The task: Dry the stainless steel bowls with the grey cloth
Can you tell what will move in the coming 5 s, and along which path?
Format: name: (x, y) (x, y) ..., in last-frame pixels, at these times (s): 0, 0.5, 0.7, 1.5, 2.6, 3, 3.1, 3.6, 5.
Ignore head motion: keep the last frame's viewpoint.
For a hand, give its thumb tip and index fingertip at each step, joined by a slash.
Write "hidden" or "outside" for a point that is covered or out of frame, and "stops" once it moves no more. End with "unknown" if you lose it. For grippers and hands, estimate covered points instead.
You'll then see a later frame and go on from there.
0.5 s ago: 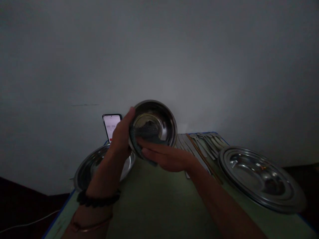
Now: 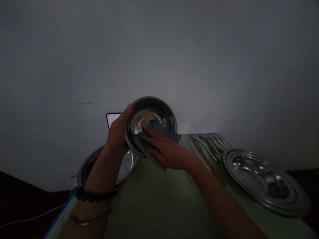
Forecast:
small stainless steel bowl: (151, 127) (161, 134) (155, 128) (143, 118) (147, 123) (149, 123) (154, 126) (163, 138) (163, 117)
grey cloth: (157, 141) (167, 131) (167, 135) (157, 132) (151, 144) (169, 126) (175, 126) (188, 126) (197, 119)
left hand: (132, 105)/(144, 113) (144, 109)/(156, 113) (142, 107)/(150, 105) (120, 102)/(131, 101) (121, 102)/(137, 110) (122, 104)/(131, 102) (128, 107)/(136, 108) (144, 115)/(137, 136) (129, 108)/(141, 119)
right hand: (147, 150)/(140, 138) (157, 138)/(155, 120) (153, 145)/(159, 126) (151, 140)/(146, 134) (146, 157)/(137, 142) (170, 134)/(165, 136) (176, 134)/(171, 136) (184, 126)/(184, 137) (194, 108)/(183, 114)

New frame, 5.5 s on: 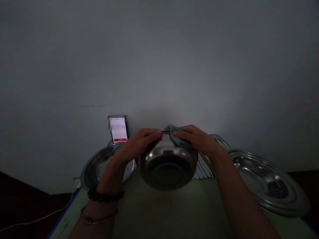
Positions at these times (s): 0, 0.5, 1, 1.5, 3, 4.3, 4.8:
small stainless steel bowl: (168, 161) (162, 129) (167, 145) (166, 144) (166, 128) (156, 127) (159, 138)
grey cloth: (178, 136) (194, 124) (183, 127) (188, 126) (197, 122) (193, 103) (168, 118)
left hand: (162, 131)/(156, 145) (134, 116)/(137, 127) (149, 120)/(152, 134) (147, 121)/(147, 135) (140, 115)/(147, 127) (139, 110)/(143, 121) (149, 112)/(148, 134)
right hand: (173, 134)/(175, 142) (190, 115)/(187, 122) (179, 122)/(179, 131) (182, 121)/(182, 129) (194, 113)/(188, 118) (194, 113)/(183, 105) (170, 123)/(166, 107)

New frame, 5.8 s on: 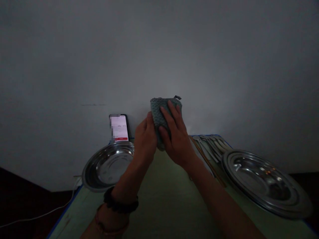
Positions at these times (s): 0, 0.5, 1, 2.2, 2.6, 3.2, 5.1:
small stainless steel bowl: (159, 129) (158, 131) (159, 139) (156, 119) (149, 118) (155, 124) (163, 127)
grey cloth: (164, 119) (161, 123) (165, 120) (181, 113) (163, 125) (165, 118) (193, 132)
left hand: (151, 111)/(164, 118) (150, 116)/(158, 127) (153, 115)/(156, 130) (135, 106)/(141, 122) (129, 108)/(140, 121) (151, 116)/(146, 135) (139, 115)/(142, 120)
right hand: (161, 129)/(161, 108) (159, 132)/(158, 112) (165, 127)/(162, 112) (184, 116)/(183, 102) (156, 137)/(160, 114) (168, 128)/(165, 103) (187, 115)/(179, 122)

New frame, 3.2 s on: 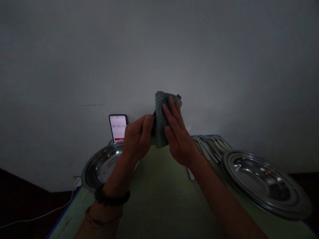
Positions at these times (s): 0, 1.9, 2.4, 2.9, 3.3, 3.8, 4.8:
small stainless steel bowl: (156, 124) (163, 127) (159, 141) (164, 137) (158, 145) (161, 128) (159, 116)
grey cloth: (165, 118) (193, 132) (184, 131) (193, 132) (185, 136) (185, 134) (186, 132)
left hand: (151, 116)/(146, 135) (139, 115)/(142, 120) (144, 116)/(142, 127) (147, 118)/(149, 128) (146, 116)/(145, 132) (138, 116)/(141, 122) (131, 109)/(138, 116)
right hand: (168, 128)/(165, 103) (187, 115)/(179, 122) (179, 116)/(174, 124) (185, 116)/(178, 121) (178, 119)/(172, 124) unknown

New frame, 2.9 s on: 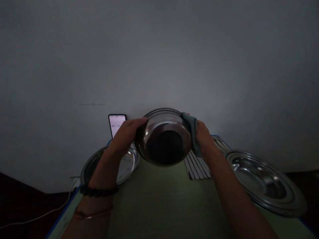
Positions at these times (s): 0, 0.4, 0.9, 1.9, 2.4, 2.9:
small stainless steel bowl: (163, 137) (158, 144) (160, 128) (159, 116) (158, 132) (160, 122)
grey cloth: (192, 131) (184, 135) (185, 134) (185, 132) (188, 130) (187, 123)
left hand: (147, 118)/(149, 128) (146, 116)/(145, 132) (138, 116)/(141, 122) (131, 109)/(138, 116) (133, 106)/(137, 122) (133, 107)/(150, 119)
right hand: (184, 116)/(177, 121) (178, 119)/(172, 124) unknown

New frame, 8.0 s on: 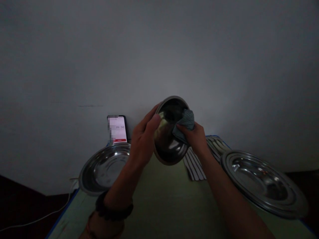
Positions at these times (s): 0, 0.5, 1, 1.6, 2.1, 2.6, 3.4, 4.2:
small stainless steel bowl: (171, 130) (164, 158) (157, 127) (159, 132) (161, 143) (160, 142) (163, 135) (157, 117)
grey cloth: (183, 125) (174, 131) (180, 126) (181, 120) (176, 124) (175, 120) (184, 117) (182, 120)
left hand: (159, 116)/(164, 105) (166, 130)/(176, 129) (138, 115)/(147, 104) (147, 115)/(152, 109) (153, 128)/(153, 124) (157, 122)/(158, 117) (155, 130)/(157, 125) (146, 122)/(147, 121)
right hand: (177, 125)/(181, 125) (176, 132)/(176, 131) (176, 125)/(176, 128) (176, 123)/(177, 131) (177, 132)/(172, 132) (176, 125)/(175, 127) (184, 126)/(179, 122) (177, 123)/(174, 129)

